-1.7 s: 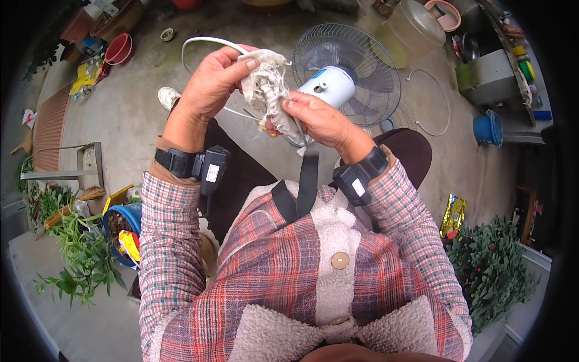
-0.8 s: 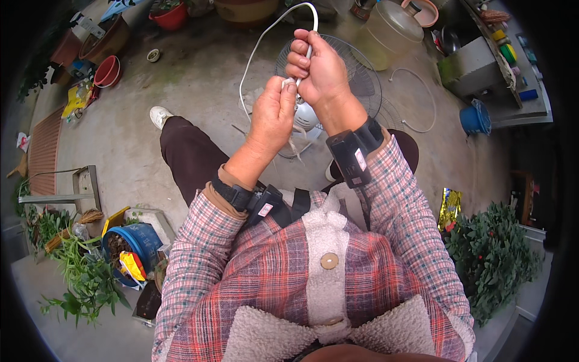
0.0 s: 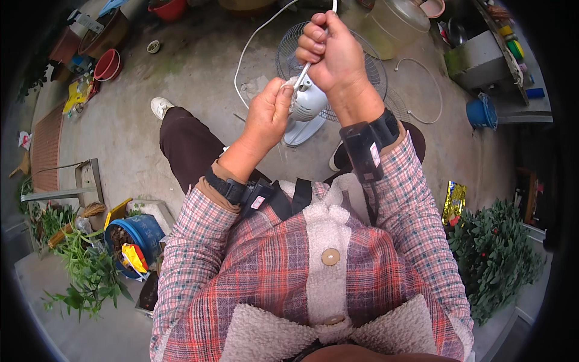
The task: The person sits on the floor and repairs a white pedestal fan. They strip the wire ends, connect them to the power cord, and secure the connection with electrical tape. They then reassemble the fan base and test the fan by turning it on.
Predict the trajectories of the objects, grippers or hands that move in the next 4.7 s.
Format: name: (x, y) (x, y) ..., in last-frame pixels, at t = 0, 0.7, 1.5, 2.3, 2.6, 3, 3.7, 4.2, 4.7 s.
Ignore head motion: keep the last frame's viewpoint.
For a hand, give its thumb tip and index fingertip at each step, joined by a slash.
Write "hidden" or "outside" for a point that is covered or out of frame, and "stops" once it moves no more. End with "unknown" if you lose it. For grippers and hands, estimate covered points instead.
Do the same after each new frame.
dirty white rag: (292, 88) (275, 124) (297, 125) (288, 118) (260, 99) (338, 176) (328, 151) (349, 181) (308, 149)
white power cord: (308, 66) (303, 64) (295, 47) (270, 55) (268, 78) (255, 80) (260, 99) (286, 98) (327, 150)
left hand: (290, 88)/(289, 97) (263, 97)/(273, 104) (298, 118)/(301, 108) (283, 97)/(289, 93) (272, 102)/(273, 96) (321, 166)/(323, 160) (312, 146)/(311, 140) (332, 165)/(331, 161) (297, 141)/(294, 136)
right hand: (325, 12)/(316, 22) (305, 49)/(287, 51) (299, 58)/(283, 58) (302, 139)/(312, 124) (317, 153)/(317, 147) (359, 178)/(355, 178) (380, 175)/(379, 160) (382, 184)/(378, 182) (366, 177)/(363, 166)

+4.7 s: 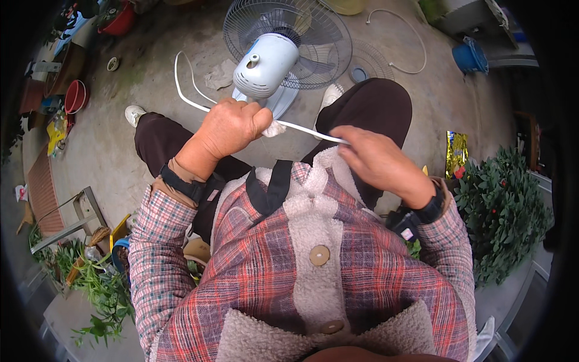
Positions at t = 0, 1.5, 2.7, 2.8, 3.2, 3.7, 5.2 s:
dirty white rag: (274, 129) (260, 127) (256, 101) (282, 101) (248, 117) (300, 124) (225, 121)
white power cord: (294, 126) (292, 128) (286, 79) (300, 99) (303, 117) (227, 117) (255, 119)
left hand: (261, 123)/(255, 118) (254, 126)/(248, 122) (256, 107)/(255, 97) (277, 107)/(273, 98) (249, 116)/(245, 111) (290, 126)/(285, 120) (228, 123)/(227, 126)
right hand: (344, 147)/(339, 136) (347, 153)/(345, 154) (333, 95)/(330, 90) (317, 101)/(317, 99) (368, 135)/(365, 133) (307, 124)/(311, 120) (275, 120)/(278, 126)

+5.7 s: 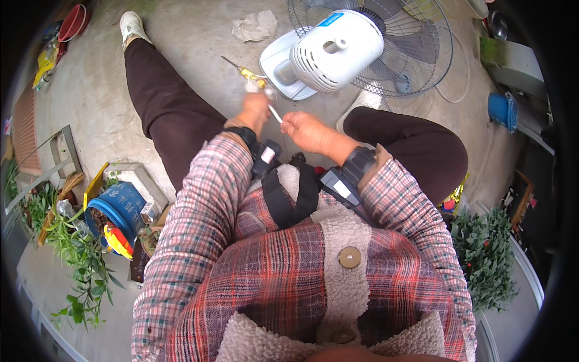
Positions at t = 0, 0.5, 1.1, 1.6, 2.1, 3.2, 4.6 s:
dirty white rag: (255, 87) (270, 92) (281, 101) (266, 85) (260, 91) (260, 83) (272, 81)
white power cord: (275, 114) (290, 107) (291, 110) (275, 114) (275, 122) (317, 126) (366, 76)
white electric fan: (337, 51) (337, 51) (337, 51) (337, 51) (337, 51) (352, 32) (385, 26)
left hand: (262, 93)/(265, 99) (269, 94)/(269, 93) (271, 108)/(273, 106) (256, 90)/(254, 91) (274, 101)/(273, 113) (268, 82)/(268, 90) (271, 72)/(274, 89)
right hand: (283, 125)/(283, 129) (291, 111)/(288, 117) (295, 115)/(295, 117) (287, 129)/(287, 132) (280, 135)/(277, 137) (329, 67)/(322, 37) (410, 10)/outside

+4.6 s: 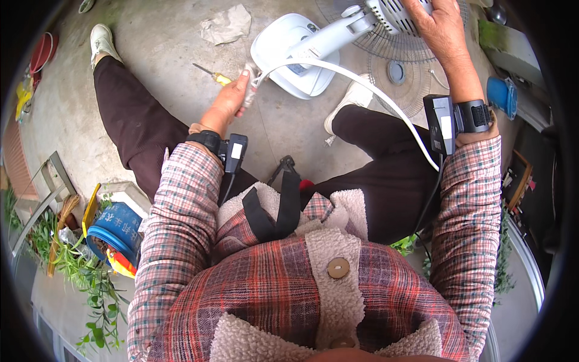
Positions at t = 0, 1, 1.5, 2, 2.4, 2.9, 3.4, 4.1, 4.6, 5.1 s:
dirty white rag: (250, 83) (223, 88) (263, 90) (267, 94) (269, 93) (264, 99) (267, 99) (275, 101) (295, 120) (280, 106)
white power cord: (353, 77) (364, 71) (359, 79) (354, 90) (358, 89) (344, 120) (355, 122) (341, 138) (363, 147) (355, 119)
white electric fan: (375, 18) (378, 19) (370, 20) (376, 18) (377, 11) (367, 7) (368, 8) (368, 12) (366, 9) (369, 7)
left hand: (247, 74)/(253, 91) (228, 77)/(223, 82) (269, 79)/(270, 89) (270, 80)/(273, 91) (270, 78)/(271, 90) (271, 83)/(269, 94) (271, 87)/(266, 96) (276, 95)/(269, 105) (303, 110)/(294, 122) (283, 94)/(277, 107)
right hand: outside outside outside outside outside (380, 9)/outside (404, 11)/outside (399, 11)/outside stops

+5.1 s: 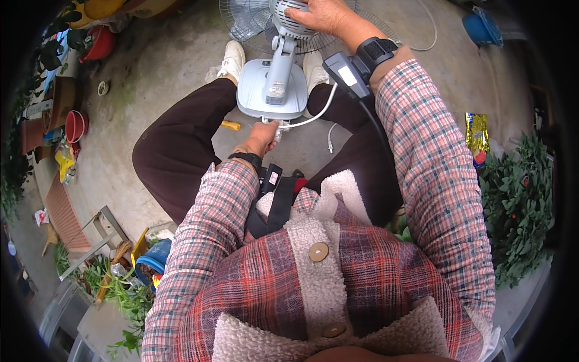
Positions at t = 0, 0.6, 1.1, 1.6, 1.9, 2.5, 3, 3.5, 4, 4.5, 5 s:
dirty white rag: (279, 130) (282, 132) (278, 132) (270, 128) (257, 99) (275, 99) (276, 98) (275, 99) (275, 102) (266, 107) (266, 132)
white power cord: (321, 111) (325, 130) (322, 122) (286, 92) (281, 84) (281, 84) (281, 84) (281, 84) (281, 84) (281, 84) (285, 94)
white electric fan: (291, 20) (289, 13) (289, 12) (296, 25) (297, 24) (296, 25) (296, 23) (293, 24) (303, 30) (304, 38) (299, 42)
left hand: (277, 120)/(277, 133) (278, 122)/(280, 134) (275, 124)/(278, 132) (256, 122)/(261, 132) (260, 104)/(250, 93) (284, 100)/(266, 95) (286, 101)/(267, 97) (285, 103)/(265, 98) (284, 105)/(264, 96) (274, 106)/(262, 101) (267, 125)/(268, 132)
right hand: (290, 10)/outside (290, 12)/outside outside (306, 9)/outside (308, 9)/outside (287, 15)/outside (289, 14)/outside (288, 16)/outside (305, 64)/(318, 56) (269, 95)/(288, 77) (266, 95)/(288, 79)

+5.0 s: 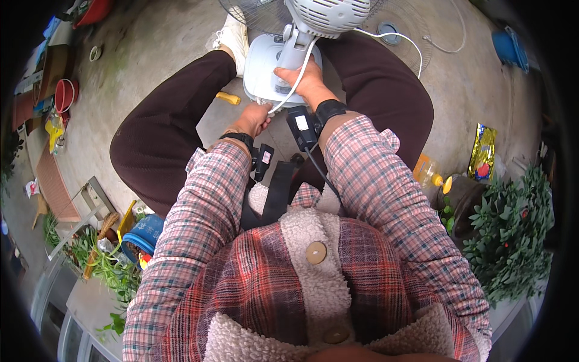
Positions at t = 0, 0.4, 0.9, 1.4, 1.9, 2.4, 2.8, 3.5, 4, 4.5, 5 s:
dirty white rag: (269, 110) (276, 121) (271, 115) (267, 105) (265, 102) (262, 99) (264, 91) (260, 79) (262, 66) (283, 77) (284, 53)
white power cord: (300, 76) (303, 79) (302, 78) (304, 79) (303, 78) (280, 62) stops
white electric fan: (321, 18) (322, 20) (323, 23) (325, 23) (327, 22) (329, 22) (326, 19) (308, 14) (329, 8) outside outside
left hand: (271, 102)/(271, 110) (270, 109)/(271, 122) (274, 107)/(275, 116) (265, 107)/(266, 110) (276, 120)/(276, 119) (259, 82)/(247, 75) (258, 97)/(261, 86) (256, 90)/(255, 77) (264, 73)/(255, 60) (278, 84)/(281, 73) (269, 47)/(281, 39)

